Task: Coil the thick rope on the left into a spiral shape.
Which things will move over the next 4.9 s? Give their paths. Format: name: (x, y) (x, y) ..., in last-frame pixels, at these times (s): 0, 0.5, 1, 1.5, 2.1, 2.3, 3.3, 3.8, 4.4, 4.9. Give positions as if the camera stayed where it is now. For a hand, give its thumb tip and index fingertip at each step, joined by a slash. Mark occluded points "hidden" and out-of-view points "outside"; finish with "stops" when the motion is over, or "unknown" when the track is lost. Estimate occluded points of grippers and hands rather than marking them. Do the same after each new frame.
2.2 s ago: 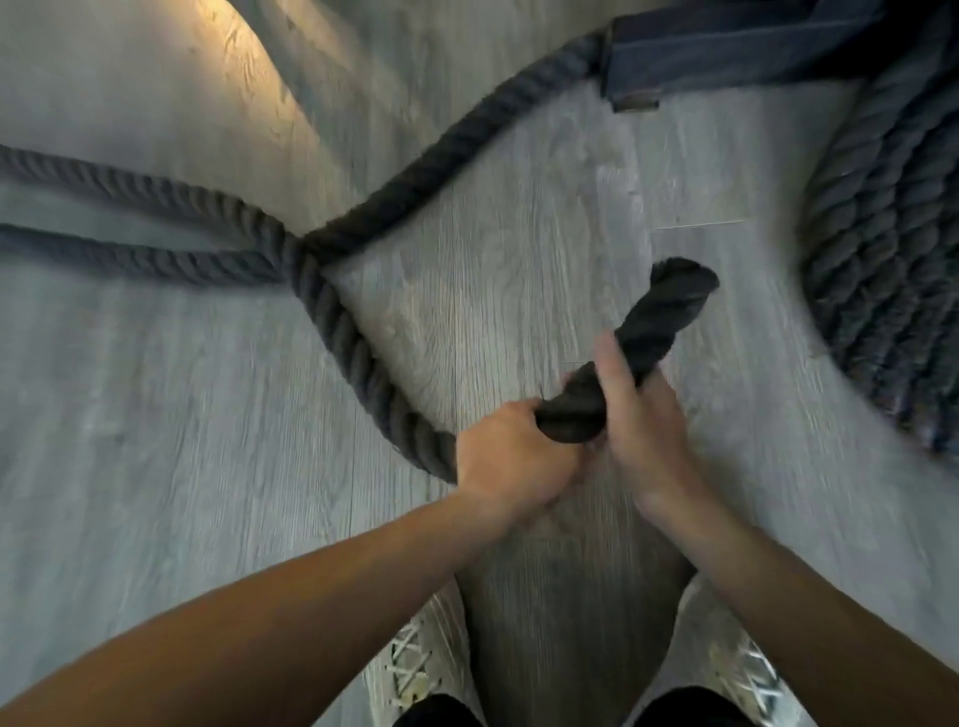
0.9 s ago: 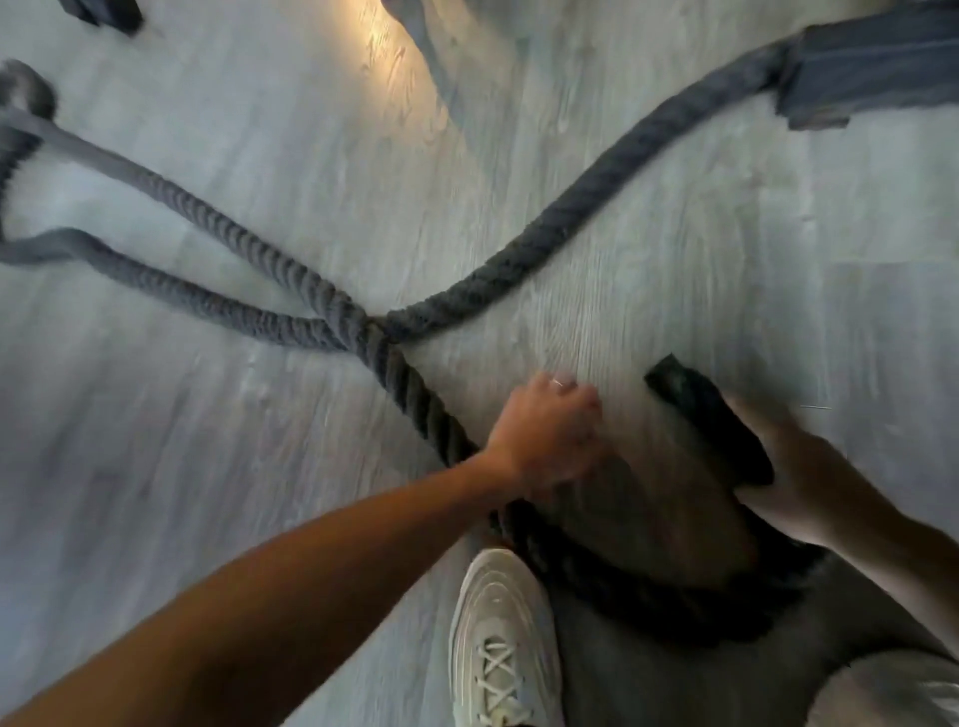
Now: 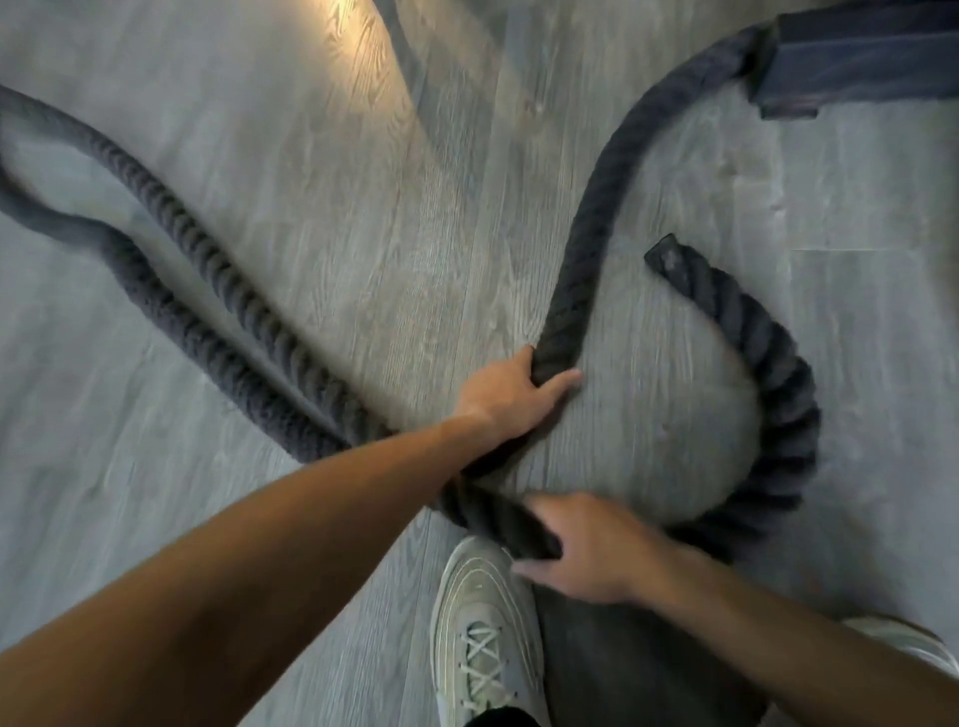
thick black twisted rope: (477, 502) (520, 397) (415, 302) (469, 282) (630, 340) (624, 342) (649, 454) (682, 461) (629, 507) (702, 457)
left hand: (574, 366)/(534, 366) (548, 372)/(487, 375) (478, 162)/(460, 201) (591, 320)/(580, 318) (596, 351)/(561, 327) (614, 366)/(580, 350) (647, 437)/(644, 345) (710, 492)/(672, 349) (643, 443)/(578, 414) (606, 425)/(580, 405)
right hand: (526, 561)/(530, 511) (575, 451)/(572, 381) (531, 587)/(499, 531) (804, 356)/(913, 295) (763, 423)/(737, 342) (714, 424)/(753, 357) (717, 527)/(754, 421) (764, 483)/(812, 426) (675, 451)/(776, 398) (783, 406)/(744, 292)

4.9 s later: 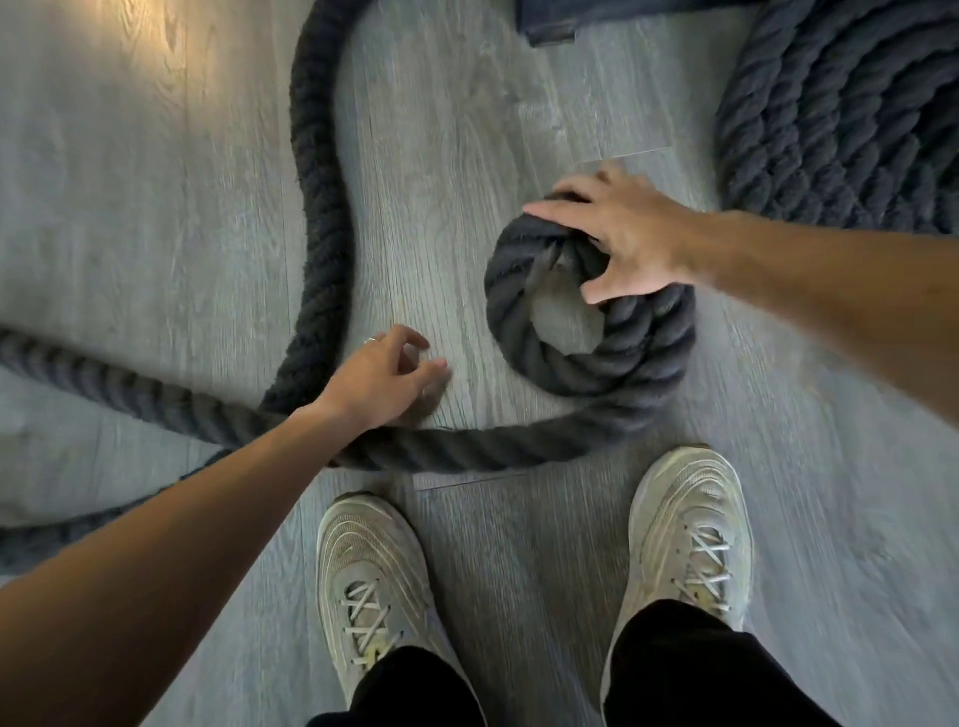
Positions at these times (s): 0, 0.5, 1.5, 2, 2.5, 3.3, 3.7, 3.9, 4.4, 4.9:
thick black twisted rope: (532, 363) (490, 416) (429, 415) (445, 420) (432, 429) (422, 320) (359, 445) (357, 467) (448, 324) (451, 416)
left hand: (445, 357)/(424, 347) (494, 331)/(472, 308) (493, 324)/(434, 273) (476, 353)/(408, 312) (461, 336)/(406, 273) (451, 356)/(397, 302) (325, 379)/(296, 424) (329, 395)/(309, 444) (493, 462)/(463, 491) (421, 395)/(503, 341)
right hand: (583, 299)/(529, 204) (549, 366)/(612, 264) (531, 384)/(622, 289) (553, 385)/(626, 280) (542, 399)/(626, 299) (473, 419)/(506, 347) (481, 411)/(501, 372) (487, 394)/(512, 350) (560, 334)/(581, 272) (593, 377)/(613, 264)

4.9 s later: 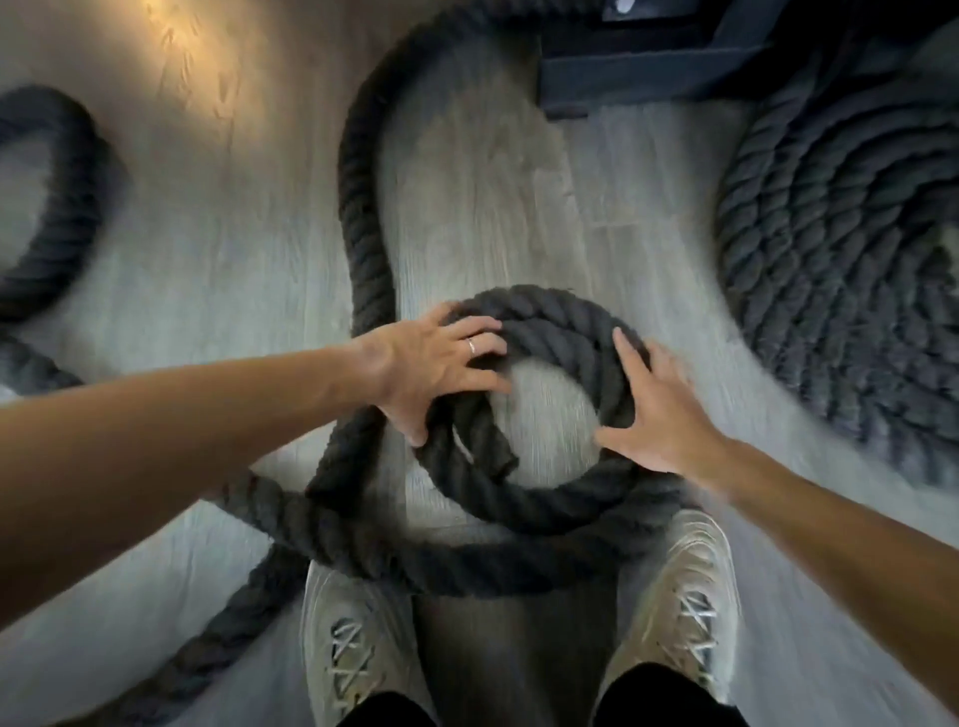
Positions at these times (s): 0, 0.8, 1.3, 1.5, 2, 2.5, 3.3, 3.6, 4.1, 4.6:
thick black twisted rope: (450, 457) (397, 309) (393, 362) (391, 371) (401, 346) (400, 342) (402, 343) (409, 285) (394, 359) (431, 304)
left hand: (423, 435)/(505, 388) (449, 434)/(434, 362) (550, 432)/(476, 394) (562, 430)/(495, 409) (458, 471)/(430, 430) (535, 407)/(482, 389) (552, 402)/(510, 385) (458, 401)/(440, 360) (543, 421)/(491, 407) (450, 411)/(440, 365)
right hand: (589, 430)/(613, 324) (547, 375)/(627, 345) (573, 377)/(589, 289) (576, 352)/(590, 275) (580, 414)/(630, 359) (570, 396)/(634, 324) (585, 439)/(624, 391) (612, 370)/(633, 318) (564, 407)/(634, 376) (626, 347)/(664, 304)

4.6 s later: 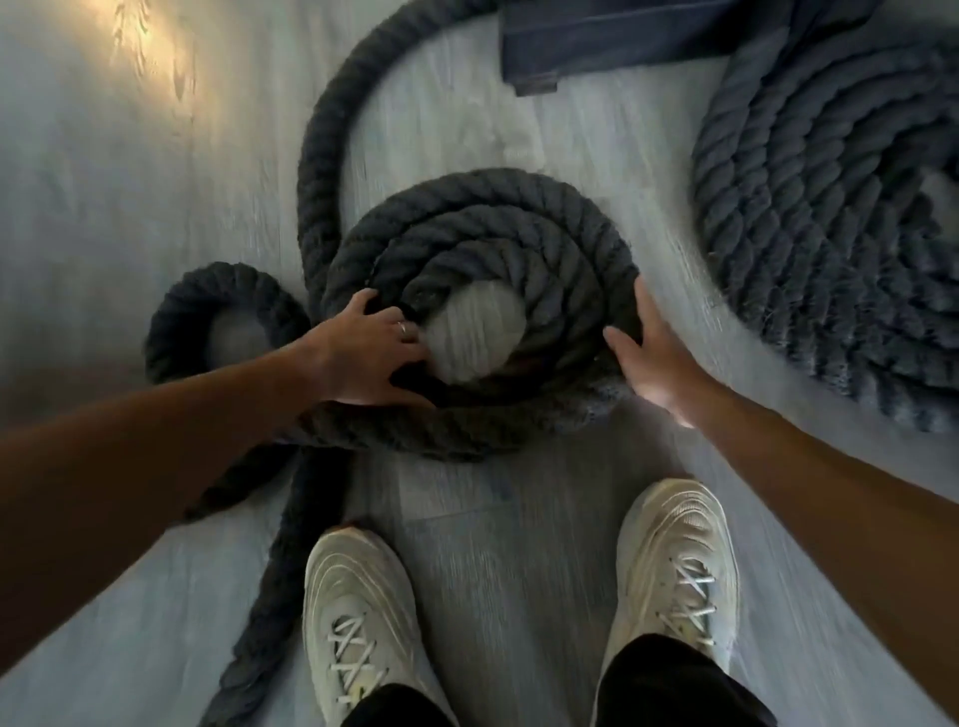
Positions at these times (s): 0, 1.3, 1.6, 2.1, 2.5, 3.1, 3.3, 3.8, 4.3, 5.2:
thick black twisted rope: (408, 292) (340, 366) (320, 365) (325, 376) (374, 387) (385, 368) (372, 359) (366, 371) (372, 376) (383, 361)
left hand: (435, 399)/(423, 353) (226, 367)/(186, 399) (134, 371)/(181, 380) (222, 484)/(272, 488) (395, 621)/(397, 577) (330, 484)/(312, 494) (249, 477)/(221, 475) (224, 479)/(173, 477) (115, 547)/(71, 512) (319, 491)/(316, 447)
right hand: (609, 320)/(645, 274) (338, 482)/(327, 415) (352, 474)/(334, 395) (338, 505)/(353, 477) (453, 448)/(439, 436) (401, 414)/(400, 448) (403, 457)/(405, 455) (380, 416)/(389, 429) (318, 494)/(324, 387) (363, 512)/(372, 468)

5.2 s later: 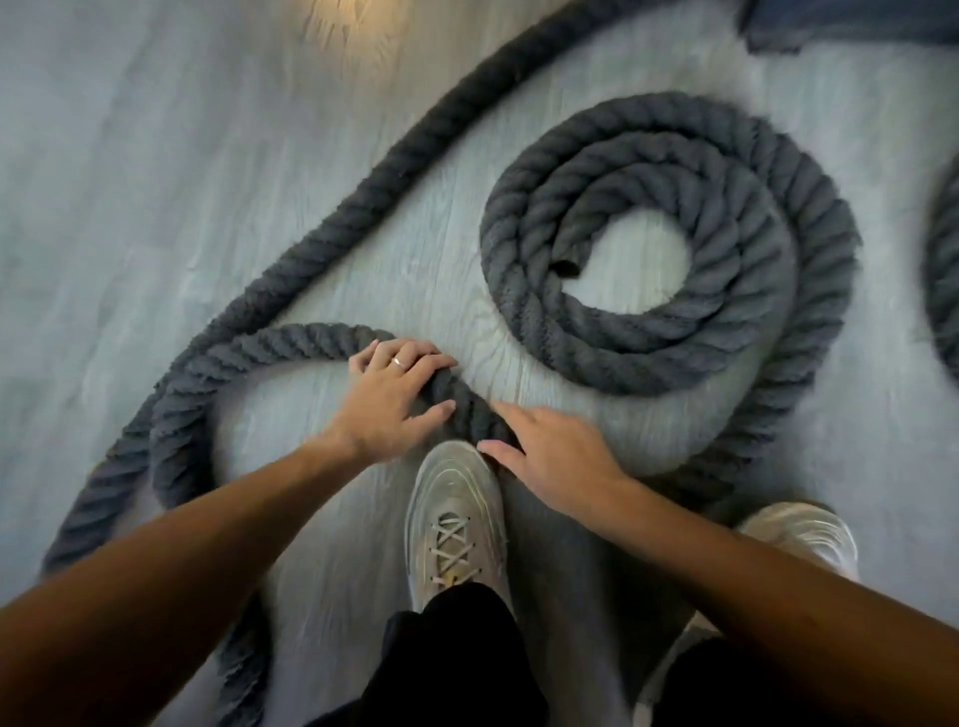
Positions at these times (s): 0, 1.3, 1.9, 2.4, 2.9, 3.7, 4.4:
thick black twisted rope: (539, 300) (560, 259) (544, 264) (516, 276) (510, 281) (521, 232) (476, 236)
left hand: (450, 402)/(451, 363) (664, 423)/(647, 334) (641, 387)/(611, 317) (702, 346)/(622, 305) (696, 348)/(618, 300) (528, 391)/(557, 283) (614, 362)/(554, 278)
right hand: (490, 432)/(498, 397) (734, 334)/(835, 316) (648, 388)/(723, 352) (728, 330)/(800, 283) (693, 430)/(752, 372) (640, 372)/(737, 344) (679, 271)/(737, 202)

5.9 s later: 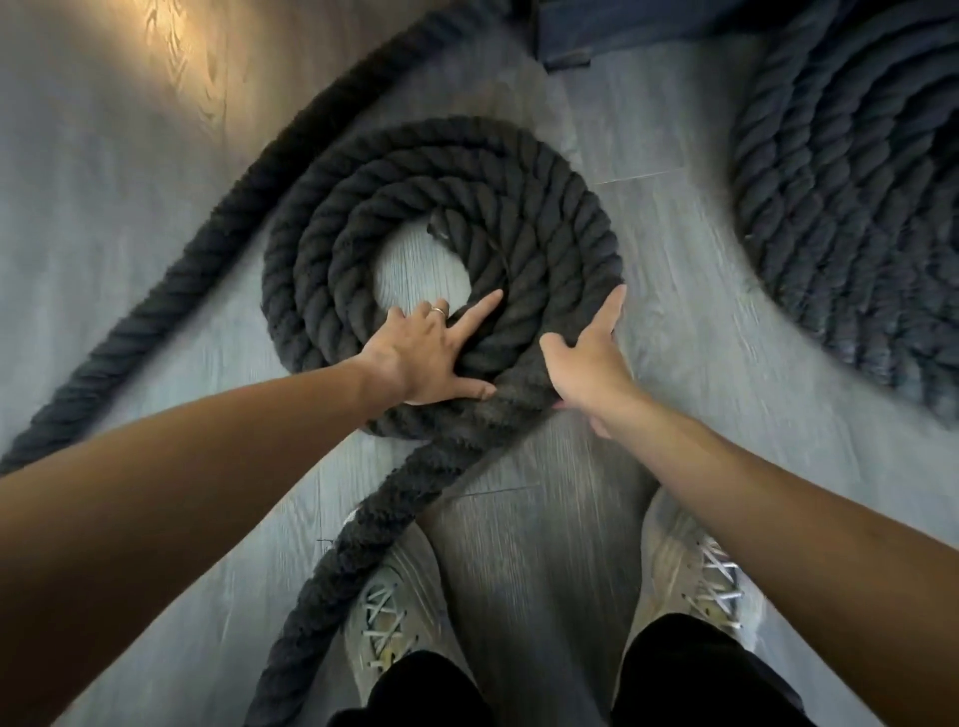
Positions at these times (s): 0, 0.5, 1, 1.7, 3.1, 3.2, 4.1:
thick black twisted rope: (352, 285) (373, 272) (372, 258) (382, 285) (373, 258) (374, 268) (395, 281)
left hand: (496, 386)/(494, 287) (562, 317)/(523, 236) (441, 397)/(469, 290) (561, 348)/(525, 256) (482, 318)/(447, 301) (502, 311)/(461, 303) (442, 428)/(453, 332)
right hand: (549, 334)/(624, 282) (580, 271)/(649, 222) (620, 319)/(683, 258) (625, 237)/(666, 175) (569, 320)/(647, 243) (586, 282)/(664, 204) (647, 299)/(698, 263)

